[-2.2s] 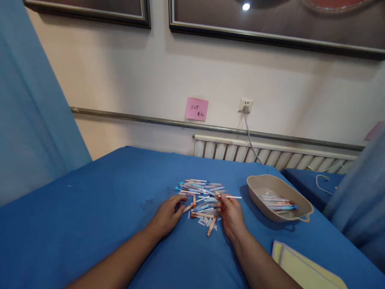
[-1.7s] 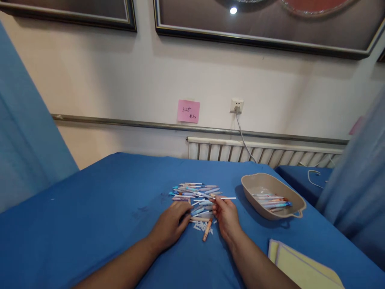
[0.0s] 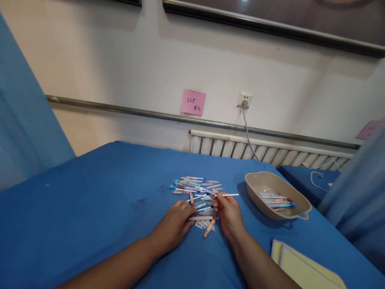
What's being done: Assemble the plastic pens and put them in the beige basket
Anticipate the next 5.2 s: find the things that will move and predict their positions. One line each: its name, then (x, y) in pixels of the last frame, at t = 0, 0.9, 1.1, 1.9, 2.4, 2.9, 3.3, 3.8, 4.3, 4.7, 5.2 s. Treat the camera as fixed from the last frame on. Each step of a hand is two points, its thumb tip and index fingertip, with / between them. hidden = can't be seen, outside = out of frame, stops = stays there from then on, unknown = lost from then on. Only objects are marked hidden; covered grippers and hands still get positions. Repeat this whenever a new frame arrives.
white pen refill: (227, 195) (224, 195) (224, 195) (219, 197) (209, 206) (202, 207) (207, 207) (193, 191) (186, 186) (201, 197) (207, 203)
pale peach pen barrel: (200, 218) (195, 202) (196, 202) (196, 207) (197, 210) (192, 207) (195, 213) (188, 202) (184, 202) (193, 207) (197, 210)
orange patterned pen upper tube: (209, 229) (209, 229) (209, 229) (209, 229) (209, 229) (209, 229) (209, 229) (209, 229) (207, 223) (219, 196) (217, 197)
left hand: (196, 221)/(200, 218) (190, 206)/(192, 206) (190, 207)/(192, 205) (195, 211)/(194, 210) (195, 214)/(196, 213) (191, 211)/(193, 210) (194, 220)/(201, 217) (191, 204)/(194, 207) (187, 199)/(191, 199) (196, 210)/(196, 216) (198, 215)/(201, 220)
right hand: (218, 193)/(217, 194) (216, 194)/(214, 196) (215, 194)/(213, 197) (208, 200)/(208, 201) (218, 195)/(210, 196) (210, 201)/(201, 200) (217, 198)/(205, 195) (217, 198)/(217, 200) (209, 228)/(202, 231) (224, 189)/(219, 188) (223, 189)/(218, 189)

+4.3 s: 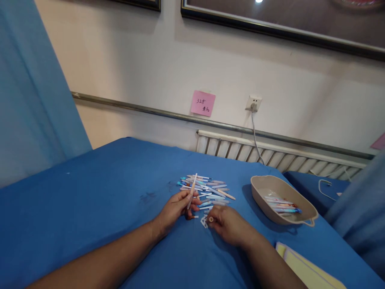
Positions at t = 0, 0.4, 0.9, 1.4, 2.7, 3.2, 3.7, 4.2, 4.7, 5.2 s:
white pen refill: (194, 182) (208, 194) (213, 200) hidden hidden hidden (207, 209) (201, 198) (194, 184) (192, 182)
pale peach pen barrel: (191, 197) (199, 203) (203, 206) (201, 203) (201, 210) (201, 215) (198, 211) (190, 203) (184, 194) (184, 191)
orange patterned pen upper tube: (212, 219) (225, 194) (223, 195) (216, 200) (218, 207) (214, 211) (220, 206) (226, 194) (222, 212) (222, 215)
left hand: (195, 194)/(198, 195) (203, 206)/(202, 211) (204, 210)/(207, 216) (201, 204)/(200, 212) (202, 209)/(201, 218) (206, 216)/(208, 216) (203, 213)/(205, 213) (197, 200)/(199, 202) (191, 189)/(192, 190) (190, 188)/(191, 187)
right hand: (214, 224)/(207, 226) (230, 188)/(226, 187) (230, 188)/(225, 188) (219, 196)/(216, 197) (211, 211)/(212, 209) (208, 215)/(209, 214) (213, 209)/(214, 209) (230, 196)/(229, 198) (218, 215)/(220, 214) (203, 215)/(197, 203)

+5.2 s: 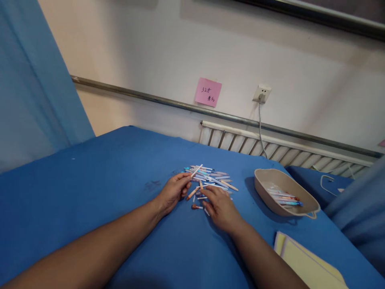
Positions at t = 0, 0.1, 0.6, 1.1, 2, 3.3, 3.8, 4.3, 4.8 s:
white pen refill: (196, 171) (197, 171) (203, 177) (208, 188) hidden hidden hidden hidden hidden
pale peach pen barrel: (188, 180) (189, 180) (193, 184) (197, 192) (200, 198) (198, 193) (201, 193) (204, 198) (182, 188)
orange patterned pen upper tube: (201, 185) (202, 186) (218, 185) (221, 186) (212, 196) (213, 192) (214, 190) (215, 193) (189, 171)
left hand: (194, 177)/(194, 177) (194, 177)/(195, 177) (198, 182)/(200, 183) (204, 193)/(204, 193) (207, 199)/(204, 200) (203, 189)/(201, 194) (204, 194)/(200, 194) (210, 198)/(209, 196) (190, 174)/(192, 175)
right hand: (206, 203)/(200, 191) (203, 203)/(197, 191) (224, 183)/(224, 186) (226, 182)/(225, 186) (211, 196)/(212, 197) (212, 194)/(211, 193) (213, 192)/(216, 188) (211, 196)/(211, 194) (220, 187)/(218, 187)

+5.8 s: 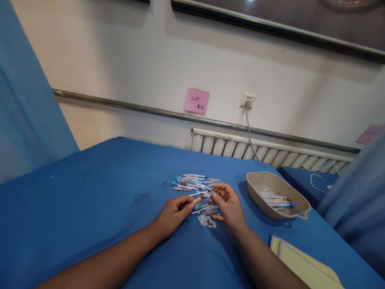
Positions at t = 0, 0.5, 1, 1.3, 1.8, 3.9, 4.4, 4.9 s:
pale peach pen barrel: (189, 205) (191, 208) (189, 208) (189, 210) (191, 209) (274, 183) (272, 185) hidden
orange patterned pen upper tube: (198, 200) (200, 202) (199, 203) (199, 203) (200, 202) (284, 182) (280, 184) hidden
brown pen clicker: (214, 190) (210, 193) (209, 193) (209, 194) (207, 195) (292, 182) (289, 186) hidden
left hand: (198, 204)/(198, 210) (199, 207)/(199, 214) (198, 208)/(198, 214) (198, 208)/(198, 215) (199, 206)/(199, 212) (275, 185)/(274, 185) (272, 187)/(272, 187) (211, 182)/(209, 180)

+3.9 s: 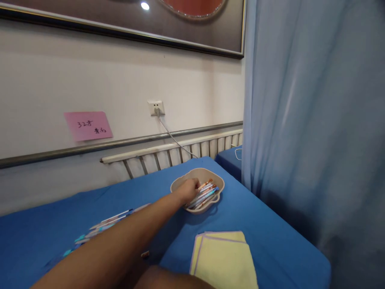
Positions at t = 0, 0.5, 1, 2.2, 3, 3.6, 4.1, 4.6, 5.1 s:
orange patterned pen upper tube: hidden hidden (90, 277) outside outside (115, 254) hidden hidden hidden
pile of plastic pen parts: (102, 229) (102, 229) (102, 229) (102, 229) (102, 229) (102, 229) (120, 247) (115, 256) (119, 257)
left hand: (198, 191)/(199, 191) (200, 194)/(201, 192) (97, 250)/(102, 245) outside/(86, 286) outside outside/(80, 286) (112, 236)/(119, 229) (106, 253)/(117, 245) (140, 229)/(147, 223)

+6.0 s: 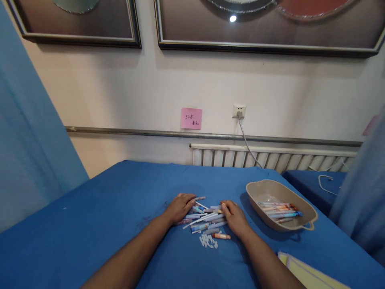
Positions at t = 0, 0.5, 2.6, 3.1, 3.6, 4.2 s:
orange patterned pen upper tube: hidden hidden (229, 214) (230, 214) (230, 213) (214, 225)
right hand: (223, 205)/(219, 206) (224, 202)/(222, 209) (230, 206)/(228, 207) (230, 204)/(227, 207) (230, 203)/(228, 205) (216, 216)/(214, 219)

